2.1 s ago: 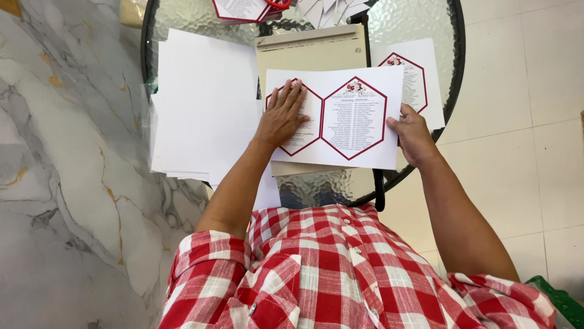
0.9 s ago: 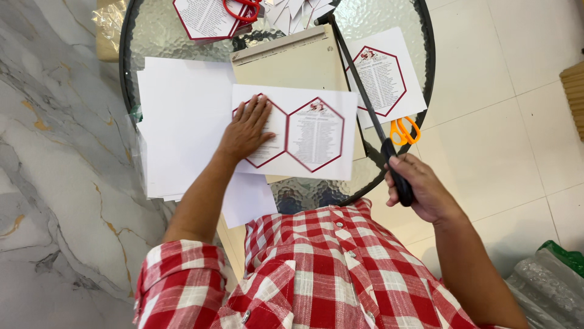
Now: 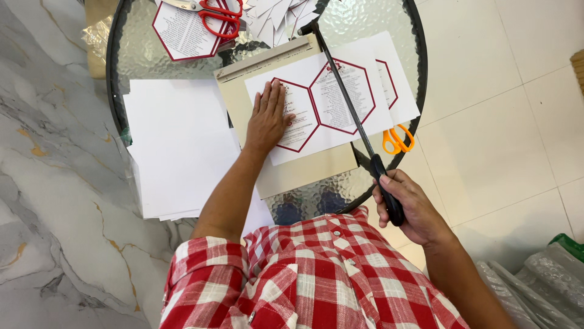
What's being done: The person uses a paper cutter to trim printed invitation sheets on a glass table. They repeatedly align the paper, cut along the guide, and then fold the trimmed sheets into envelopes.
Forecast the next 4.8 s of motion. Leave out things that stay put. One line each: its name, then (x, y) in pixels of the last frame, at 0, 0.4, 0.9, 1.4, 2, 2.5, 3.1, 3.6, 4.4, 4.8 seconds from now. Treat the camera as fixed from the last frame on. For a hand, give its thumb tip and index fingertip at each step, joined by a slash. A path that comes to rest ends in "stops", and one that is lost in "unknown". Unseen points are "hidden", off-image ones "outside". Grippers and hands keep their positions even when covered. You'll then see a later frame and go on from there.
paper cutter blade arm with black handle: (358, 125) (358, 125) (357, 124) (358, 121) (355, 124) (352, 125) (350, 125) stops
printed invitation sheet with red hexagons: (316, 107) (333, 95) (335, 92) stops
left hand: (296, 114)/(284, 87) (312, 108)/(303, 81) (315, 106)/(306, 77) stops
right hand: (383, 177)/(375, 182) (384, 177)/(375, 181) (383, 177)/(374, 181) (384, 174)/(374, 178) (378, 180)/(371, 182) (375, 182)/(368, 182) (369, 183)/(366, 187) (366, 183)/(364, 188) stops

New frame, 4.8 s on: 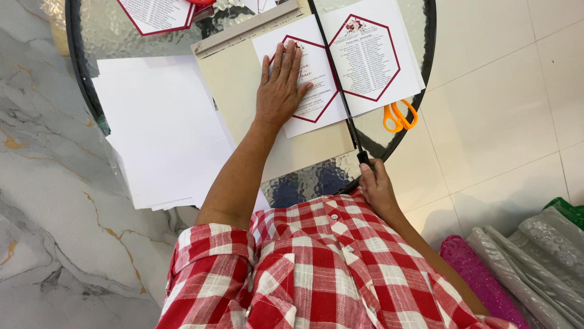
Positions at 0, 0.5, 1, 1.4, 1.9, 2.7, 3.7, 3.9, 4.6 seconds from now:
printed invitation sheet with red hexagons: (333, 62) (299, 85) (287, 108) (284, 141) (234, 162) (192, 199) (211, 186) (207, 187) (207, 189)
stack of cut half-size cards: (261, 200) (261, 200) (261, 200) (261, 200) (261, 200) (261, 200) (261, 200) (261, 200) (219, 173)
left hand: (313, 82)/(299, 50) (310, 89)/(297, 57) (299, 112)/(284, 81) (296, 143)/(279, 116) (232, 156)/(240, 131) (184, 206)/(168, 196) (191, 174)/(185, 171) (188, 180)/(183, 176) (193, 189)/(187, 184)
right hand: (363, 166)/(361, 167) (360, 166)/(362, 170) (357, 170)/(370, 159) (319, 171)/(319, 179) (258, 204)/(256, 203) (215, 221)/(210, 194) (227, 205)/(231, 180) (226, 205)/(229, 182) (224, 189)/(227, 175)

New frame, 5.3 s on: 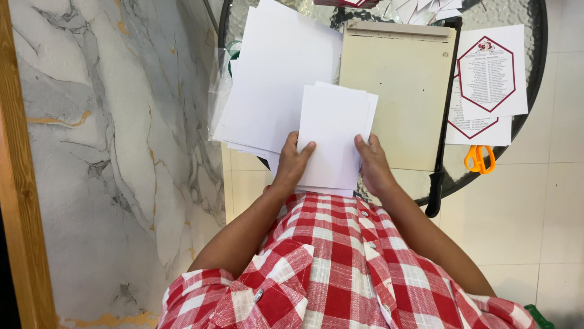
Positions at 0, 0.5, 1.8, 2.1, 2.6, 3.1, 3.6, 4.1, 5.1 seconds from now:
stack of cut half-size cards: (335, 137) (359, 126) (380, 132) (380, 132) (366, 128) (238, 143) (206, 183) (211, 189) (237, 139)
stack of large white sheets: (277, 75) (277, 75) (277, 75) (277, 75) (277, 75) (277, 75) (277, 75) (285, 82) (294, 74)
left hand: (315, 142)/(308, 135) (337, 130)/(331, 120) (278, 169)/(271, 154) (301, 188)/(306, 171) (305, 178)/(304, 163) (236, 172)/(227, 165) (208, 209)/(201, 205) (209, 214)/(203, 207) (229, 163)/(221, 154)
right hand: (366, 139)/(364, 138) (378, 121)/(387, 111) (396, 137)/(404, 129) (396, 137)/(404, 128) (385, 133)/(390, 125) (288, 136)/(286, 114) (271, 151)/(257, 121) (287, 140)/(267, 121) (309, 127)/(299, 106)

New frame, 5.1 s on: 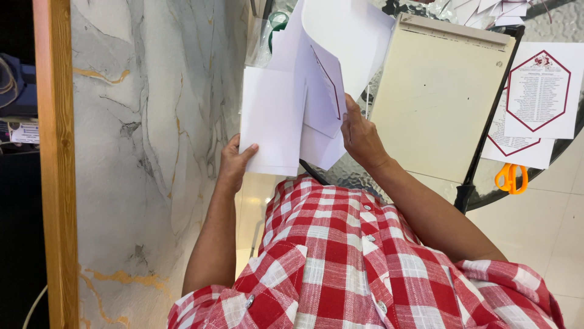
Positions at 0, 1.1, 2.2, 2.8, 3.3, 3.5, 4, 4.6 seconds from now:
stack of cut half-size cards: (272, 121) (244, 157) (262, 129) (262, 124) (266, 86) (267, 81) (275, 67) (275, 67)
stack of large white sheets: (339, 62) (322, 66) (326, 63) (338, 56) (342, 60) (346, 56) (345, 63) (343, 69)
left hand: (259, 144)/(253, 134) (227, 179)/(219, 164) (243, 152)/(236, 136) (242, 148)/(236, 131) (284, 107)/(271, 91) (290, 105)/(275, 88) (267, 91)/(277, 83) (274, 99)/(281, 95)
right hand: (349, 119)/(344, 96) (321, 129)/(306, 115) (316, 122)/(305, 114) (332, 115)/(326, 106) (328, 126)/(319, 116) (329, 128)/(320, 119) (316, 145)/(294, 135) (299, 146)/(297, 111)

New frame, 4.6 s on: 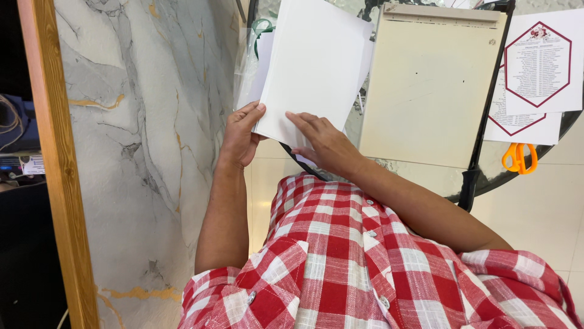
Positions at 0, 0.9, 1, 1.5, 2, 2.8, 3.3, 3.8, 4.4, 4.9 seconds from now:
stack of large white sheets: (313, 73) (317, 71) (317, 71) (314, 72) (317, 70) (297, 91) (300, 75) stops
printed invitation sheet with red hexagons: hidden hidden hidden hidden hidden (322, 67) (326, 80) (433, 110) (450, 108) (439, 92)
left hand: (263, 106)/(269, 101) (269, 123)/(271, 97) (279, 136)/(268, 98) (270, 131)/(262, 106) (271, 133)/(266, 111) (254, 127)/(247, 112) (249, 101)/(230, 91) (394, 96)/(379, 47) (418, 101)/(423, 74) (414, 96)/(412, 60)
right hand: (292, 150)/(286, 116) (281, 139)/(292, 110) (281, 138)/(291, 109) (279, 143)/(290, 110) (279, 143)/(294, 111) (298, 131)/(295, 124) (361, 126)/(355, 125) (555, 103)/(536, 101) (550, 79)/(536, 84) (510, 152)/(504, 158)

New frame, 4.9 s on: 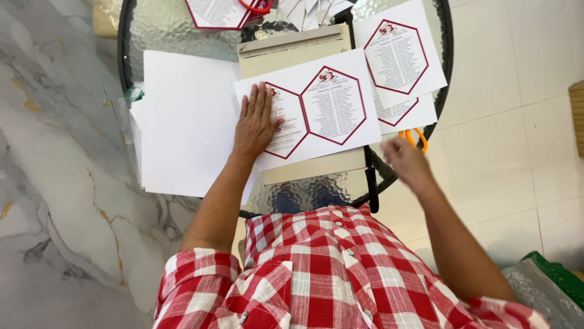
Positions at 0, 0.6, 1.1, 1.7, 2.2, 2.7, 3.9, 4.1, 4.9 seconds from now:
paper cutter blade arm with black handle: (368, 155) (364, 126) (378, 134) (393, 124) (405, 114) (412, 110) (391, 110) (389, 110) (383, 111)
printed invitation sheet with red hexagons: (307, 110) (290, 123) (290, 126) (336, 103) (358, 88) (361, 84) stops
left hand: (286, 119)/(270, 90) (268, 123)/(264, 91) (267, 122)/(265, 92) (317, 105)/(307, 75) (338, 91)/(329, 61) stops
right hand: (381, 148)/(382, 152) (369, 184)/(378, 181) (401, 181)/(395, 185) (407, 178)/(397, 182) (406, 179)/(395, 180) (405, 178)/(398, 181) (384, 181)/(382, 184) (383, 181)/(380, 183) (378, 181)/(376, 183)

